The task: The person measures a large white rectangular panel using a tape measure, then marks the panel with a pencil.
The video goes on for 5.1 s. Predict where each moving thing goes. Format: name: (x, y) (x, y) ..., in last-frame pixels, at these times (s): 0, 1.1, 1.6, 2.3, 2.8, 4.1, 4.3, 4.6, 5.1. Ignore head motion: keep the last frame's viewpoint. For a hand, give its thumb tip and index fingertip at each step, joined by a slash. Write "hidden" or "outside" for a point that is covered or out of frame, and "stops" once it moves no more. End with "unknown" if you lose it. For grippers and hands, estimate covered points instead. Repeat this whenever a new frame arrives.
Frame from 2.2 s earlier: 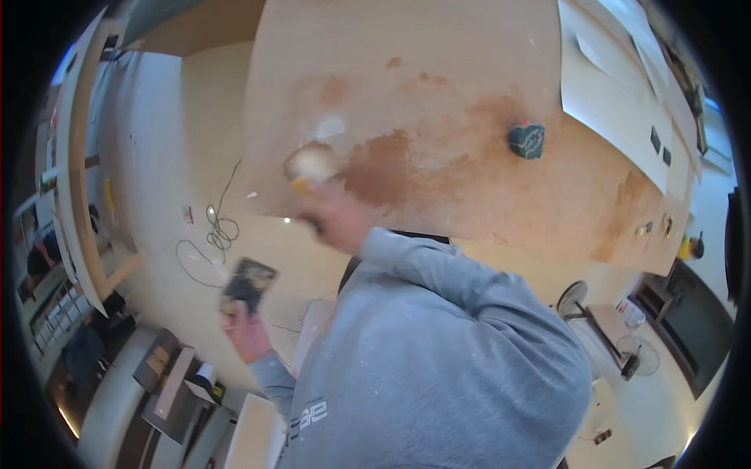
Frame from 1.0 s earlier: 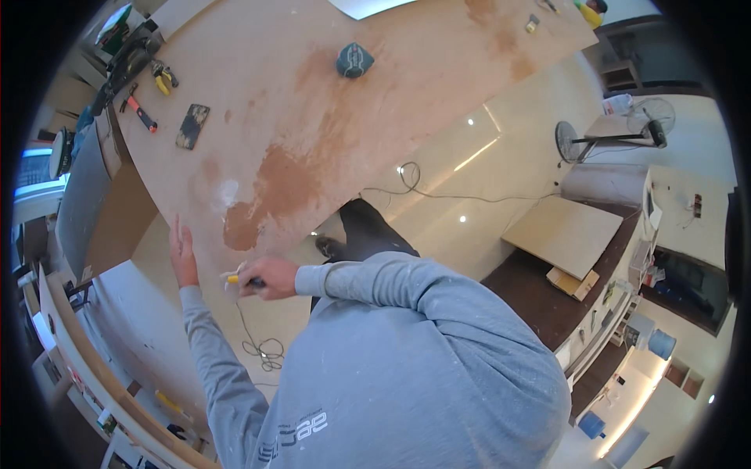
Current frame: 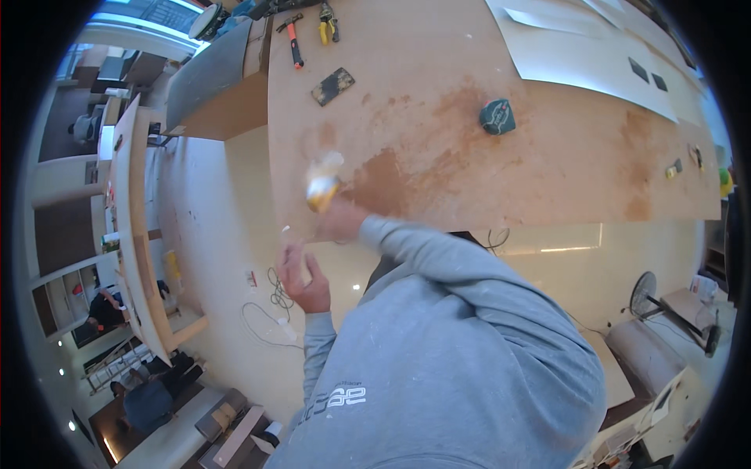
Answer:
yellow-handled paintbrush: (322, 192) (341, 90) stops
teal tape measure: (498, 116) (502, 113) (490, 146) (462, 130) stops
long white laminate strip: (549, 23) (549, 23) (549, 23) (549, 23) (542, 23) (592, 7) (596, 12) (591, 14) outside
short white laminate strip: hidden hidden hidden hidden (616, 6) (616, 6) (611, 3) (601, 1) (466, 11)
black sandpaper pad: (638, 69) (638, 69) (638, 69) (638, 69) (626, 57) (655, 70) (657, 75) (655, 74) (612, 53)
left hand: (308, 253)/(301, 240) (395, 253)/(396, 238) (467, 277)/(472, 264) (562, 108)/(566, 97) (507, 25)/(511, 4) (587, 9)/outside (589, 12)/(597, 5) (578, 13)/(590, 10) (460, 4)/outside
right hand: (329, 225)/(328, 223) (468, 127)/(477, 98) (467, 162)/(475, 129) (626, 79)/(624, 81) (612, 59)/(628, 52) (646, 76)/(659, 70) (648, 79)/(661, 74) (646, 76)/(659, 72) (598, 70)/(599, 41)

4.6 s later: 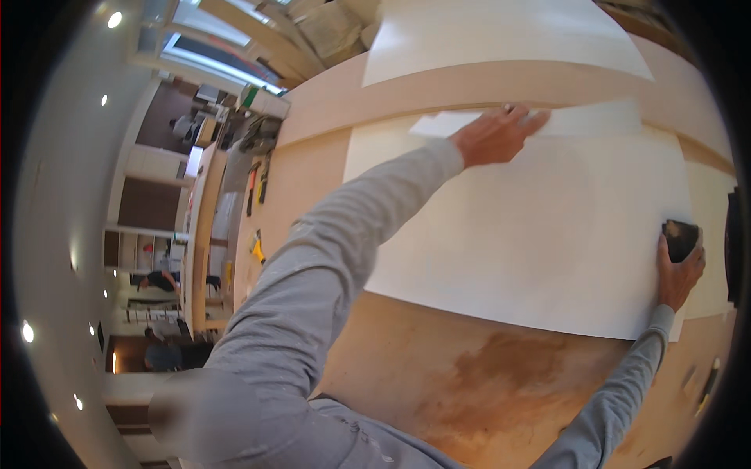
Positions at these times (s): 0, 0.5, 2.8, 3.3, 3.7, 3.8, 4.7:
long white laminate strip: (546, 121) (290, 189) (310, 345) (304, 346) (316, 345) stops
short white laminate strip: (440, 124) (241, 240) (250, 237) stops
black sandpaper pad: (679, 239) (470, 247) (256, 279) stops
yellow pencil: hidden hidden hidden (311, 377) (319, 349) (320, 348) (328, 353)
left hand: (513, 130)/(541, 115) (281, 202)/(291, 174) (292, 355)/(287, 336) (308, 374)/(311, 369) (306, 356)/(308, 344) stops
right hand: (670, 233)/(700, 224) (480, 262)/(496, 204) (292, 394)/(294, 376) (304, 377)/(309, 376) (314, 342)/(316, 342) (314, 341)/(317, 340) (323, 344)/(325, 344)

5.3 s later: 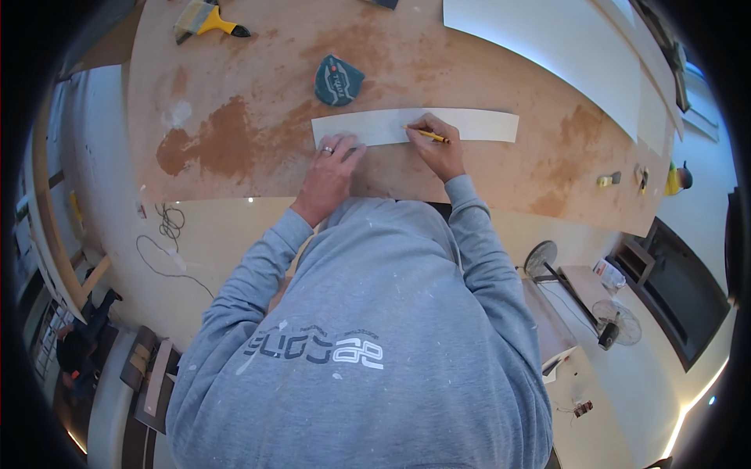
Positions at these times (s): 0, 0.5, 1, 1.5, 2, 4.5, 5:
long white laminate strip: (415, 124) (418, 124) (418, 124) (419, 124) (419, 125) (151, 73) (151, 64)
yellow pencil: (429, 135) (445, 137) (459, 135) (471, 136) (485, 137) hidden hidden
left hand: (348, 168)/(362, 145) (351, 168)/(365, 146) (349, 168)/(363, 145) (346, 168)/(363, 146) (348, 167)/(362, 145) (173, 140)/(144, 136) (171, 125)/(145, 117)
right hand: (410, 127)/(413, 125) (427, 128)/(430, 127) (442, 127)/(444, 126) (453, 126)/(455, 127) (465, 130)/(468, 130) unknown

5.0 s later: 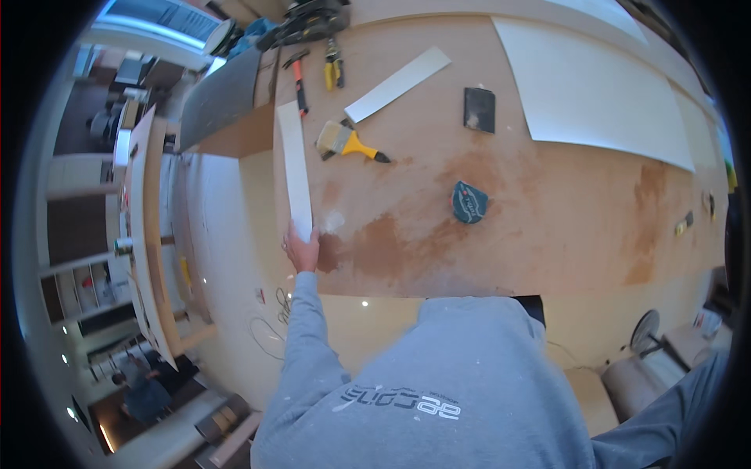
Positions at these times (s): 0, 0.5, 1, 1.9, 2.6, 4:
large white panel: (593, 100) (593, 100) (625, 106) (625, 156) (642, 227) (617, 192)
yellow-handled putty knife: (684, 223) (684, 223) (684, 223) (684, 223) hidden (710, 260)
left hand: (317, 225)/(291, 214) (401, 214)/(389, 204) (520, 131)/(515, 138) (509, 195)/(506, 200) (492, 286)/(492, 285) (548, 281)/(544, 280)

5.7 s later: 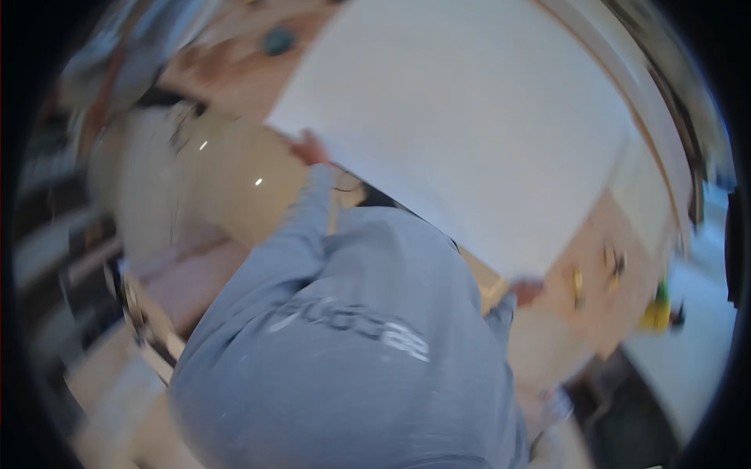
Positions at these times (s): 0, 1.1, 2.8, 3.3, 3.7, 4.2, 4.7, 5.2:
teal tape measure: (277, 41) (277, 41) (263, 29) (249, 21) (276, 69) (363, 146) (408, 182) (277, 118)
large white panel: (452, 123) (440, 124) (431, 124) stops
yellow pencil: hidden hidden hidden hidden hidden (391, 168) (454, 199) hidden
left hand: (303, 125)/(277, 136) (269, 117)/(272, 123) (256, 49)/(283, 23) (259, 32)/(271, 20) (278, 67)/(302, 71) (356, 125)/(370, 129) (380, 175)/(380, 153) (272, 109)/(266, 105)
right hand: (527, 277)/(541, 278) (516, 255)/(519, 255) unknown

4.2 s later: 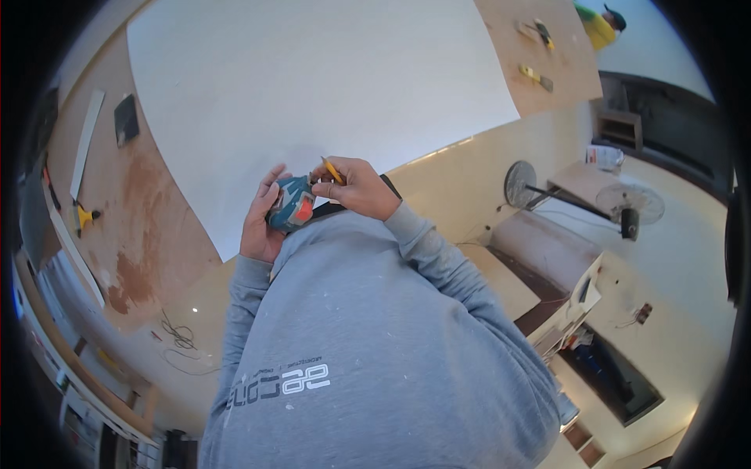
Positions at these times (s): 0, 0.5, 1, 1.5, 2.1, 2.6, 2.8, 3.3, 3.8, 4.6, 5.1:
teal tape measure: (291, 204) (327, 175) (216, 245) (199, 257) (193, 266) (192, 266) (190, 265) (192, 266) (188, 271) (339, 213) (341, 205)
yellow pencil: (333, 171) (403, 126) hidden hidden hidden hidden hidden hidden hidden (457, 118) (434, 110)
left hand: (272, 179)/(285, 164) (334, 181)/(315, 163) (218, 233)/(212, 234) (201, 247)/(190, 248) (193, 259)/(181, 259) (194, 257)/(181, 258) (193, 257)/(180, 257) (194, 256)/(179, 257) (189, 267)/(174, 262) (344, 218)/(327, 189) (344, 178)/(342, 190)
right hand: (315, 185)/(315, 175) (398, 130)/(406, 131) (512, 99)/(518, 105) (512, 106)/(514, 109) (515, 106)/(516, 108) (513, 104)/(515, 108) (513, 102)/(517, 106) (512, 101)/(516, 104) (551, 97)/(550, 100) (443, 110)/(439, 94) (427, 114)/(422, 89)

